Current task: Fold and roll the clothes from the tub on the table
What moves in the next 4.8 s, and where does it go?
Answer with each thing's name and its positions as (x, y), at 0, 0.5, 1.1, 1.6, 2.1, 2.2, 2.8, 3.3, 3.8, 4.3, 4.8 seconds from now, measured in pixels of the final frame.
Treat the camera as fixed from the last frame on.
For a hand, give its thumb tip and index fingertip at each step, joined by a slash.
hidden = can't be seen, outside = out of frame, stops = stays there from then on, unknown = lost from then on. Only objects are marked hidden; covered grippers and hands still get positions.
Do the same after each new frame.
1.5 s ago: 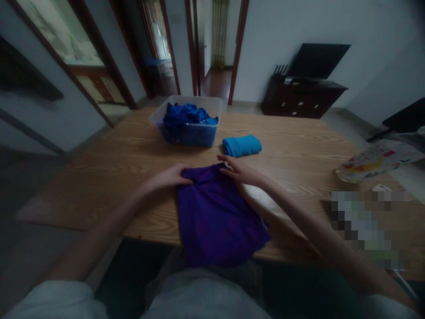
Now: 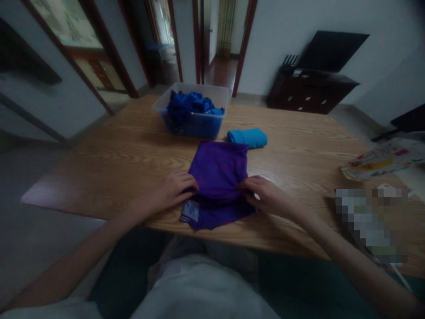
purple shirt with pink stripes: (219, 183) (221, 185) (223, 193) (223, 195) (223, 193) (224, 194) (223, 200) (225, 189) (225, 190) (224, 190) (226, 195)
left hand: (195, 193)/(199, 191) (193, 211)/(198, 212) (203, 180)/(205, 175) (210, 159)/(212, 154) (209, 154)/(206, 150) (207, 157)/(206, 153) (203, 164)/(205, 159) (216, 153)/(214, 136) (224, 160)/(224, 148) (218, 156)/(219, 151) (212, 166)/(216, 167)
right hand: (246, 194)/(238, 192) (256, 208)/(246, 203) (243, 181)/(241, 175) (240, 158)/(242, 156) (243, 155)/(242, 152) (245, 157)/(243, 153) (242, 174)/(241, 162) (239, 161)/(246, 149) (245, 177)/(245, 164) (239, 152)/(238, 147) (256, 173)/(247, 171)

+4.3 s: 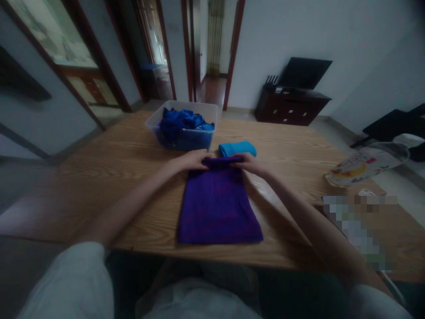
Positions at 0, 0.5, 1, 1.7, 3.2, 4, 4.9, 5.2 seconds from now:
left hand: (210, 169)/(211, 164) (205, 180)/(209, 181) (208, 188)/(211, 184) (208, 194)/(212, 188) (191, 201)/(195, 197) (182, 220)/(192, 216) (189, 194)/(194, 193) (189, 202)/(189, 198)
right hand: (230, 164)/(229, 159) (247, 185)/(238, 183) (253, 187)/(240, 185) (239, 193)/(236, 189) (248, 211)/(243, 206) (238, 227)/(231, 223) (234, 223)/(226, 216) (236, 211)/(231, 211)

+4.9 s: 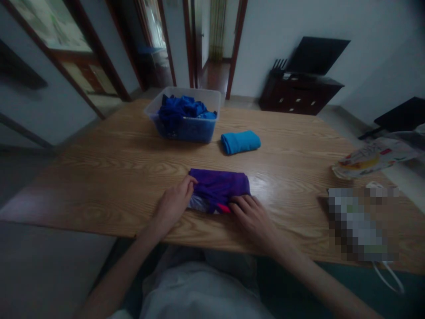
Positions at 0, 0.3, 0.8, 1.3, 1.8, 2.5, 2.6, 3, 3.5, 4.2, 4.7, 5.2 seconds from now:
left hand: (191, 184)/(195, 184) (191, 192)/(191, 189) (212, 215)/(215, 199) (220, 214)/(225, 204) (223, 205)/(224, 202) (216, 198)/(211, 187) (214, 194)/(209, 184) (210, 188)/(206, 178) (199, 179)/(201, 177) (192, 191)/(191, 186) (212, 192)/(215, 166) (217, 190)/(236, 178)
right hand: (235, 214)/(228, 207) (238, 202)/(233, 202) (243, 208)/(236, 206) (229, 197)/(219, 181) (231, 180)/(218, 172) (249, 201)/(243, 197) (250, 199)/(244, 197) (246, 188)/(244, 178) (248, 184)/(244, 183) (254, 197)/(250, 193) (241, 193)/(236, 170) (238, 182)/(233, 174)

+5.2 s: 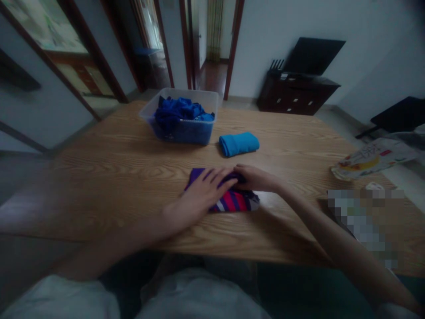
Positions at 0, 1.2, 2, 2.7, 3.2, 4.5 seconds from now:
purple shirt with pink stripes: (224, 192) (221, 191) (220, 193) (223, 198) (228, 203) (229, 180)
left hand: (215, 194)/(235, 181) (215, 199)/(220, 187) (212, 206)/(211, 202) (220, 223)/(216, 212) (221, 212)/(217, 196) (219, 190)/(229, 173)
right hand: (237, 185)/(232, 177) (227, 207)/(223, 192) (240, 204)/(233, 200) (241, 203)/(238, 188) (239, 206)/(238, 193) (234, 192)/(236, 172)

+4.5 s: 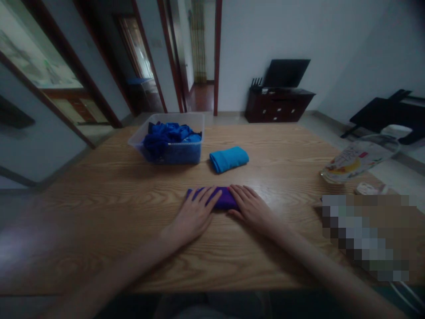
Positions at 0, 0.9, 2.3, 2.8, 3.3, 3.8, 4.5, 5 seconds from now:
purple shirt with pink stripes: (222, 198) (221, 198) (224, 209) (220, 205) (236, 174) (233, 171) stops
dark blue garment: (155, 145) (155, 145) (155, 145) (155, 145) (155, 145) (155, 145) (157, 138) (152, 134)
left hand: (213, 211)/(221, 192) (219, 206)/(217, 188) (238, 265)/(244, 239) (220, 241)/(224, 235) (225, 186)/(227, 176) (232, 180)/(231, 155) (171, 138)/(165, 131) (142, 111)/(138, 115)
right hand: (228, 211)/(228, 188) (226, 209)/(225, 188) (238, 195)/(232, 187) (236, 199)/(226, 191) (262, 173)/(256, 168) (242, 178)/(237, 163) (236, 186)/(226, 182) (231, 193)/(227, 193)

